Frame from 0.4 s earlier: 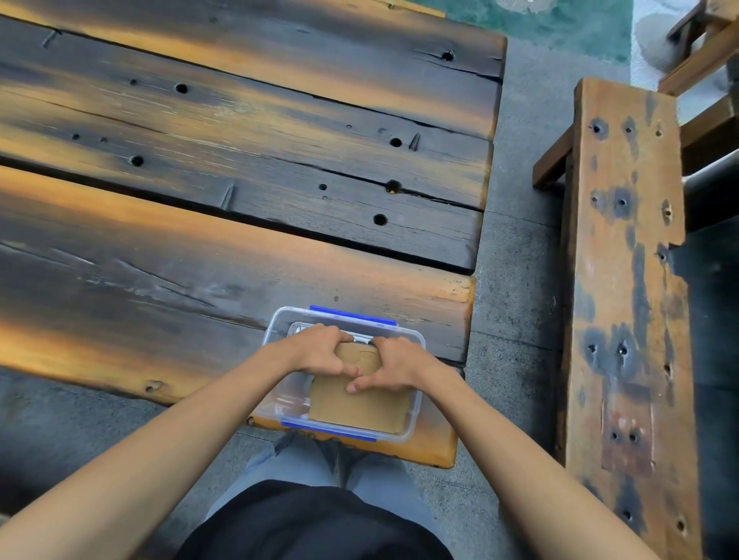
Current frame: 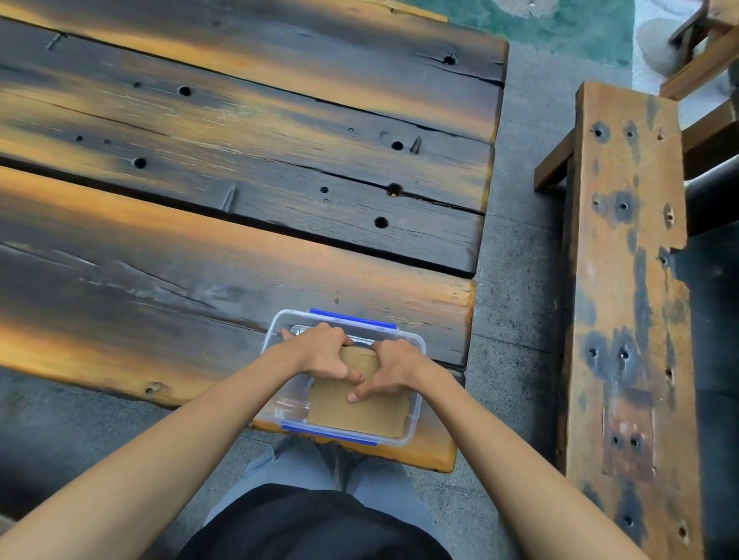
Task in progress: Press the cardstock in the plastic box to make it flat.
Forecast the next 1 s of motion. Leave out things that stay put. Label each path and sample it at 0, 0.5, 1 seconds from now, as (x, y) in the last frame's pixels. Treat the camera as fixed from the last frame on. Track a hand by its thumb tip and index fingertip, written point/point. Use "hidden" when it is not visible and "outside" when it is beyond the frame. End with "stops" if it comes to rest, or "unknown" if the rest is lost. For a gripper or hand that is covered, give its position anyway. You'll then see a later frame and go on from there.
left hand: (363, 380)/(350, 363) (365, 382)/(346, 365) (356, 379)/(349, 340)
right hand: (348, 397)/(373, 367) (349, 397)/(375, 369) (353, 393)/(372, 340)

